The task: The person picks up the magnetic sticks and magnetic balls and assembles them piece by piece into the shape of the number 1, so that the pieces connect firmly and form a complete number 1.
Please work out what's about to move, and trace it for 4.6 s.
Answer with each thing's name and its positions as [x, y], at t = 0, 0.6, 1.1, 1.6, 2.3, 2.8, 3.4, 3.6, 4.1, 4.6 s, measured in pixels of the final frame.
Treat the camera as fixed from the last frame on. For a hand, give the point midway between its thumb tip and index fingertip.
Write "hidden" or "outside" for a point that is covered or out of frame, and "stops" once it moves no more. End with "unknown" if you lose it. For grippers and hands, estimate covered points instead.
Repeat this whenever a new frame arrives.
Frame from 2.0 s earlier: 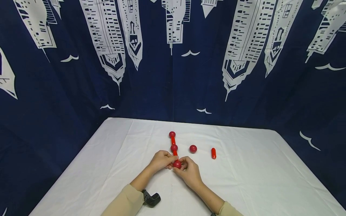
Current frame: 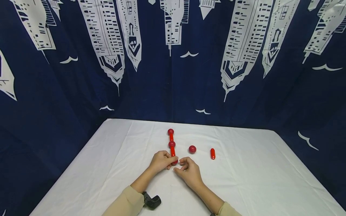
right hand: [181, 166] [181, 165] [183, 161] [194, 154] [207, 147] [213, 147] [216, 151] stops

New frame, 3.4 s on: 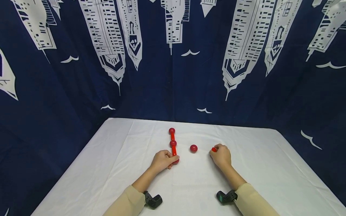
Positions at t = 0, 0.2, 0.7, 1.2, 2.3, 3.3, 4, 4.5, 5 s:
red magnetic stick: [214, 150] [214, 150] [214, 150] [212, 150] [202, 154] [191, 161] [184, 169] [180, 171] [178, 172]
right hand: [217, 150] [218, 151] [218, 151] [216, 151] [205, 152] [193, 159] [186, 166] [183, 168] [180, 168]

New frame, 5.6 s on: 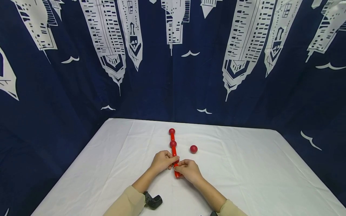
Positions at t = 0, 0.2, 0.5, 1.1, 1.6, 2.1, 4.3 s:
right hand: [179, 168] [180, 167] [179, 167] [179, 169] [178, 171] [180, 168] [199, 148]

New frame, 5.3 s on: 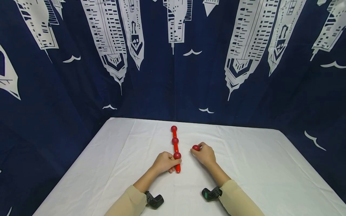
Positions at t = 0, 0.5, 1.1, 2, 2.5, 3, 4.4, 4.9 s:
red magnetic ball: [196, 148] [196, 149] [196, 151] [191, 158] [189, 161] [185, 166] [179, 175] [179, 175]
right hand: [199, 150] [199, 150] [199, 152] [193, 159] [191, 162] [187, 167] [182, 177] [181, 177]

